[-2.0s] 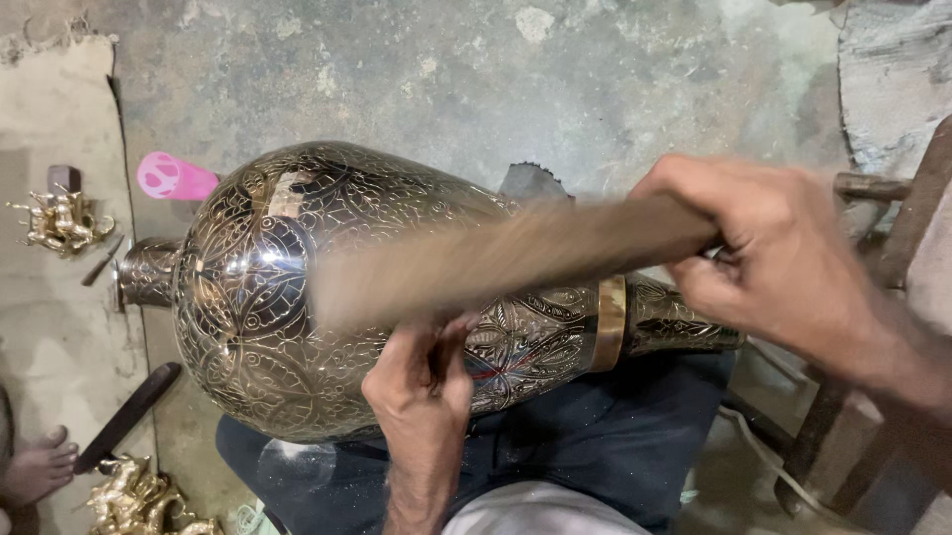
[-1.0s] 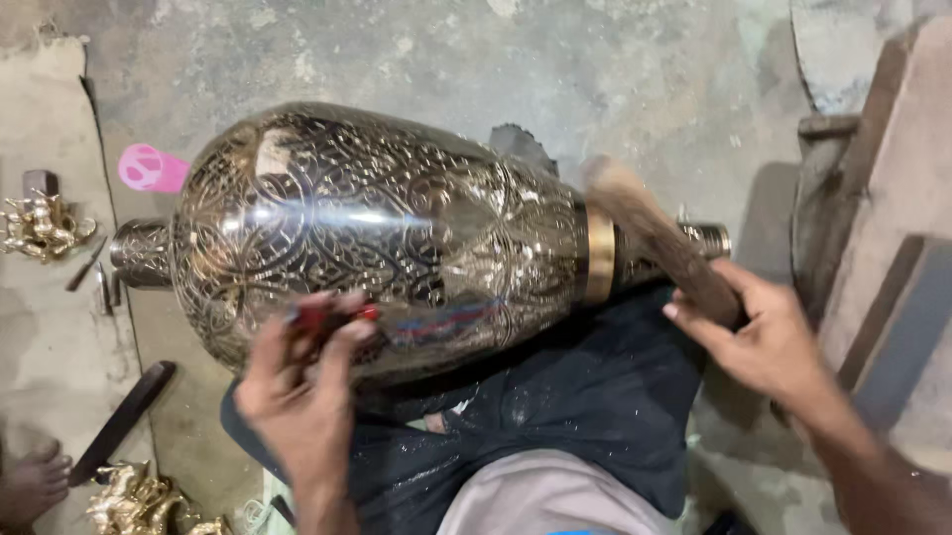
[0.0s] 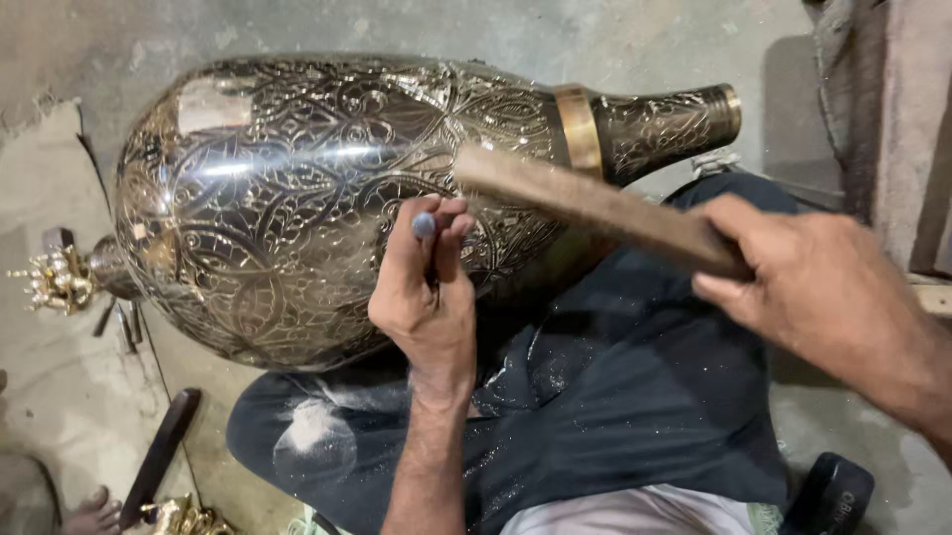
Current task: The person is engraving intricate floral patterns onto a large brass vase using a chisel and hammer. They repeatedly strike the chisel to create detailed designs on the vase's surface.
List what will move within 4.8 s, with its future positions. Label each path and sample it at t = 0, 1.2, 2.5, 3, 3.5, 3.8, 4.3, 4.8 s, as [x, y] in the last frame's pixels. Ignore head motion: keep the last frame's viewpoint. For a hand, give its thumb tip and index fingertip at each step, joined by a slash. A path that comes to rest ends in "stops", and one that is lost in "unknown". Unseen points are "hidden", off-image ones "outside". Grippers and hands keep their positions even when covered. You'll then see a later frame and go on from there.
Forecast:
wooden stick mallet: [610, 213] [505, 196] [522, 173] [590, 140] [517, 148] [588, 144] [570, 158] [471, 164]
red-handled engraving chisel: [425, 230] hidden hidden [459, 189] [449, 188] [424, 200] [429, 211] [423, 213]
left hand: [446, 216]/[429, 188] [451, 223]/[444, 203] [469, 213]/[465, 189] [465, 204]/[456, 172] [461, 205]/[450, 186] [442, 210]/[433, 181] [451, 209]/[433, 186] [443, 211]/[430, 202]
right hand: [694, 284]/[708, 230] [650, 238]/[642, 200] [658, 221]/[662, 186] [688, 188]/[696, 148] [672, 219]/[668, 179] [657, 230]/[690, 182] [666, 205]/[665, 166] [658, 200]/[648, 175]

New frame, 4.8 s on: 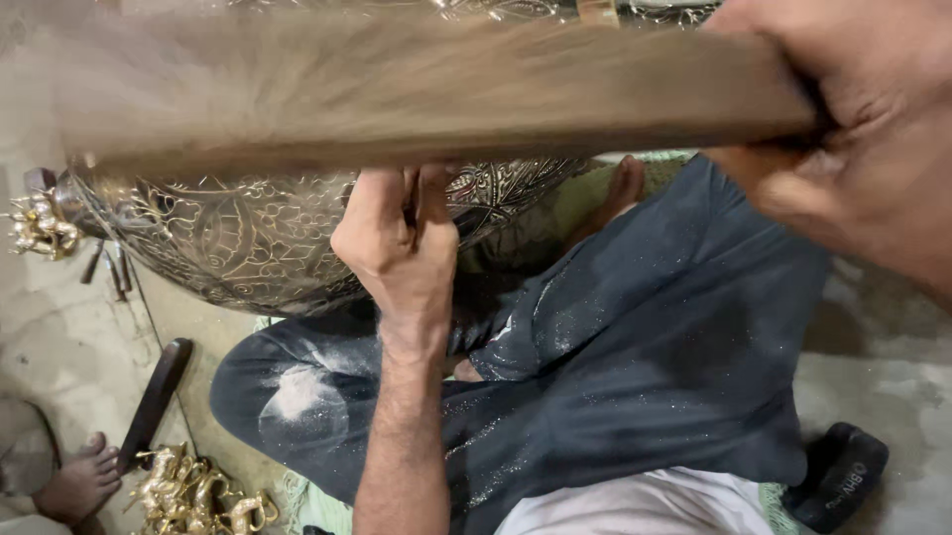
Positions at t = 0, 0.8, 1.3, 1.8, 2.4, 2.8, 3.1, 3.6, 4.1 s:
wooden stick mallet: [461, 89] [568, 89] [376, 171] [442, 156] [504, 152] [546, 120] [566, 84] [400, 119] [353, 221]
red-handled engraving chisel: [407, 158] [397, 164] hidden hidden hidden hidden [395, 181] hidden hidden
left hand: [433, 157]/[416, 144] [421, 160]/[410, 143] [392, 189]/[389, 188] [402, 179]/[385, 168] [411, 194]/[404, 192] [411, 184]/[404, 172] [425, 170]/[394, 144] [404, 194]/[385, 178] [404, 209]/[402, 218]
right hand: [703, 123]/[693, 88] [702, 136]/[709, 80] [616, 179]/[634, 132] [614, 198]/[632, 132] [690, 141]/[687, 93] [730, 127]/[718, 89] [687, 162]/[712, 95] [647, 158]/[633, 105] [611, 186]/[604, 126]

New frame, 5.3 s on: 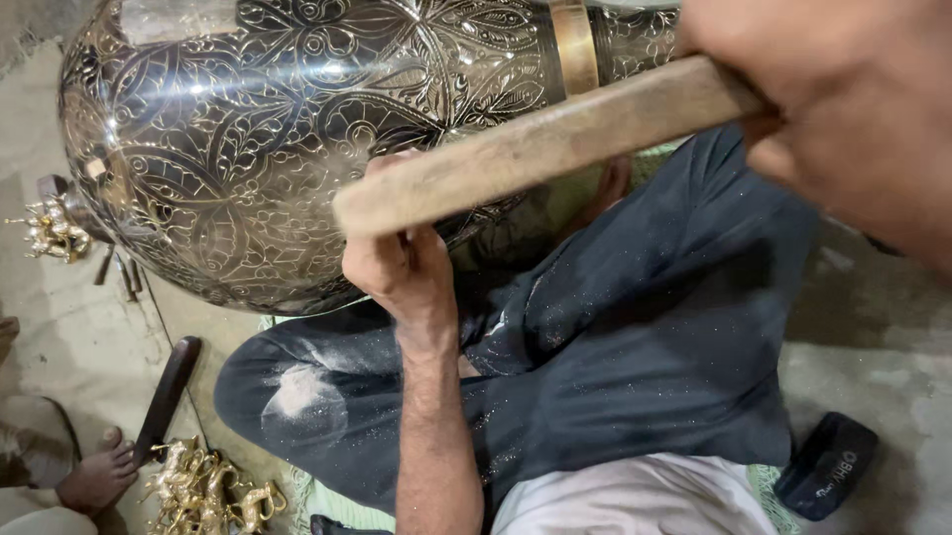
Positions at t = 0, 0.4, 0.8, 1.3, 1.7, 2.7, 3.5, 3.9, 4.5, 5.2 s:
wooden stick mallet: [565, 141] [572, 131] [644, 90] [530, 31] [489, 13] [322, 168] [381, 173] [404, 154] [463, 41] [305, 146]
red-handled engraving chisel: hidden hidden [292, 203] [324, 193] [307, 192] hidden hidden hidden [307, 210] [317, 192]
left hand: [409, 197]/[407, 174] [399, 197]/[397, 178] [325, 205]/[286, 191] [347, 196]/[276, 191] [331, 180]/[263, 185] [349, 193]/[321, 194] [347, 202]/[330, 199] [350, 200]/[329, 194] [330, 198]/[278, 197] [328, 195]/[287, 197]
right hand: [725, 123]/[680, 65] [743, 122]/[715, 71] [686, 204]/[695, 131] [647, 121]/[635, 30] [628, 45]/outside [524, 135]/[490, 83] [563, 140]/[512, 95] [570, 116]/[551, 82] [611, 59]/outside [506, 164]/[472, 111]

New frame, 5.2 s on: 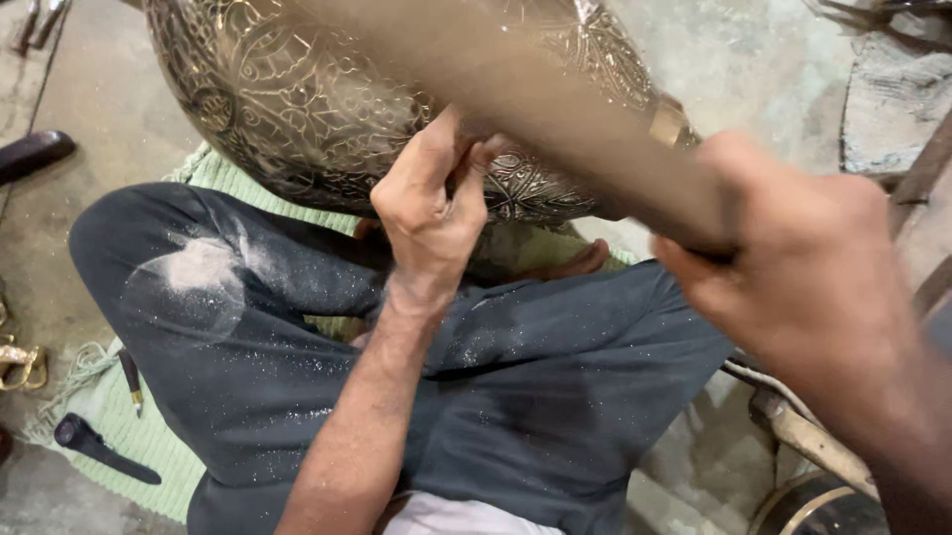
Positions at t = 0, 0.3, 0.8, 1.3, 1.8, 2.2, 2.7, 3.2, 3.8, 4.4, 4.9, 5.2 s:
wooden stick mallet: [543, 104] [519, 131] [541, 88] [641, 75] [712, 110] [613, 152] [710, 159] [613, 157] [707, 191] [724, 199] [639, 182] [640, 236]
red-handled engraving chisel: [484, 133] [489, 131] [497, 128] [514, 128] [524, 130] [535, 146] [540, 143] [535, 150] [563, 155] [551, 160] [548, 153] outside
left hand: [487, 142]/[473, 119] [480, 144]/[481, 124] [507, 136]/[486, 130] [516, 140]/[508, 95] [518, 150]/[525, 100] [505, 157]/[532, 110] [509, 167]/[541, 118] [517, 151]/[553, 121] [518, 162]/[564, 122] [519, 167]/[568, 132] [518, 159]/[577, 139] [372, 43]/[409, 5]
right hand: [664, 222]/[683, 179] [690, 219]/[726, 198] [666, 221]/[699, 189] [666, 207]/[702, 168] [668, 220]/[694, 182] [662, 241]/[689, 211] [663, 240]/[690, 210] [662, 249]/[686, 216] [667, 255]/[690, 224] [660, 252]/[682, 246] [665, 258]/[678, 226] [627, 328]/[646, 298]

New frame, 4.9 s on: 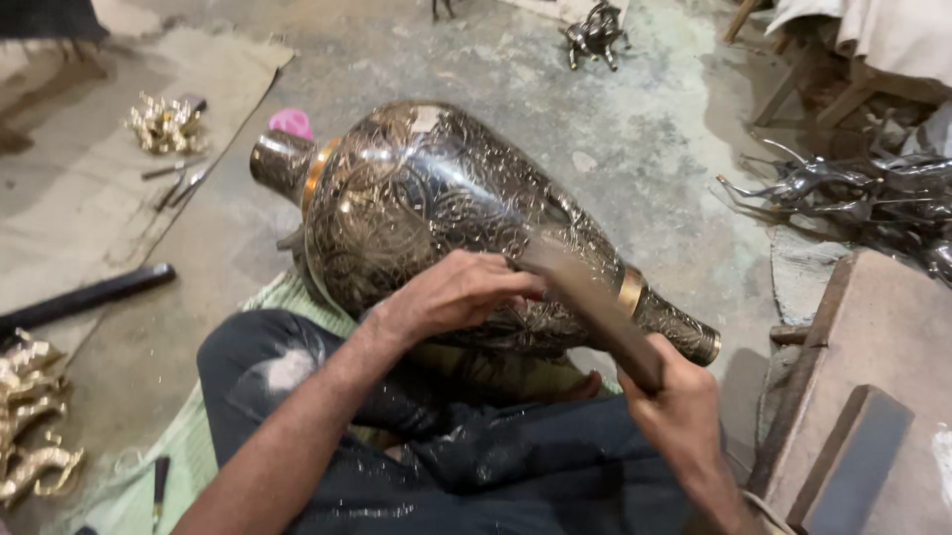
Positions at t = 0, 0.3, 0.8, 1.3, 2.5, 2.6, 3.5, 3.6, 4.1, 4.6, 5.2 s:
large engraved brass vase: [461, 226] [461, 226] [461, 226] [427, 237] [409, 249] [409, 250] [422, 255] stops
wooden stick mallet: [598, 312] [610, 355] hidden hidden hidden hidden [584, 454] [601, 411] [609, 272] [566, 257] [562, 218]
red-handled engraving chisel: [533, 291] [439, 209] [140, 191] hidden [259, 171] [270, 171] [446, 177] [481, 197] [535, 223] [534, 227] [527, 230]
left hand: [514, 295]/[549, 283] [427, 230]/[452, 213] [174, 168]/[140, 168] [198, 134]/[253, 156] [202, 154]/[237, 154] [199, 161]/[226, 161] [467, 211]/[465, 179] [496, 215]/[495, 187] [529, 236]/[535, 209] [532, 244]/[534, 210] [526, 243]/[529, 217]
right hand: [623, 366]/[628, 342] [609, 432]/[622, 407] [674, 447]/[684, 438] [698, 343]/[685, 335] [675, 343]/[680, 333] [682, 340]/[699, 326] [595, 512]/[591, 489] [614, 481]/[615, 462] [640, 319]/[636, 301] [639, 286]/[636, 279] [637, 238]/[625, 241]

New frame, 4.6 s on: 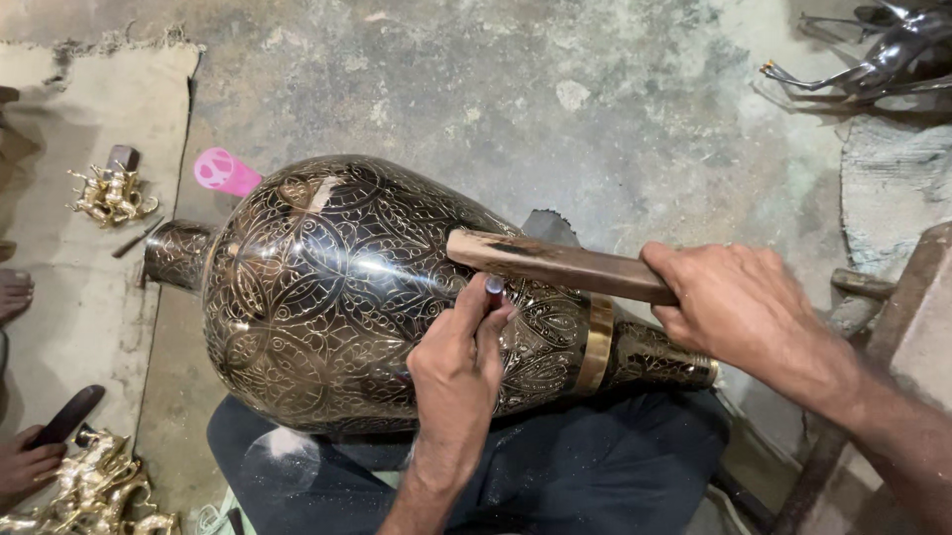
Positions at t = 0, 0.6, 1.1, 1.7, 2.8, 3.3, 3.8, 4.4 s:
wooden stick mallet: [568, 267] [542, 243] [538, 265] [534, 277] [563, 271] [559, 267] [544, 282] [567, 284]
red-handled engraving chisel: [494, 293] [487, 295] [495, 302] hidden [498, 296] [498, 305] [506, 310] [510, 309]
left hand: [498, 312]/[487, 273] [490, 311]/[485, 280] [487, 314]/[491, 285] [490, 317]/[500, 290] [502, 313]/[496, 279] [486, 320]/[498, 304] [498, 315]/[511, 295] [495, 315]/[511, 301]
right hand: [673, 299]/[669, 285] [656, 255]/[638, 259] [669, 257]/[643, 262] [665, 274]/[630, 252] [670, 281]/[656, 267] [669, 273]/[648, 260] [666, 288]/[638, 260] [683, 287]/[657, 276]

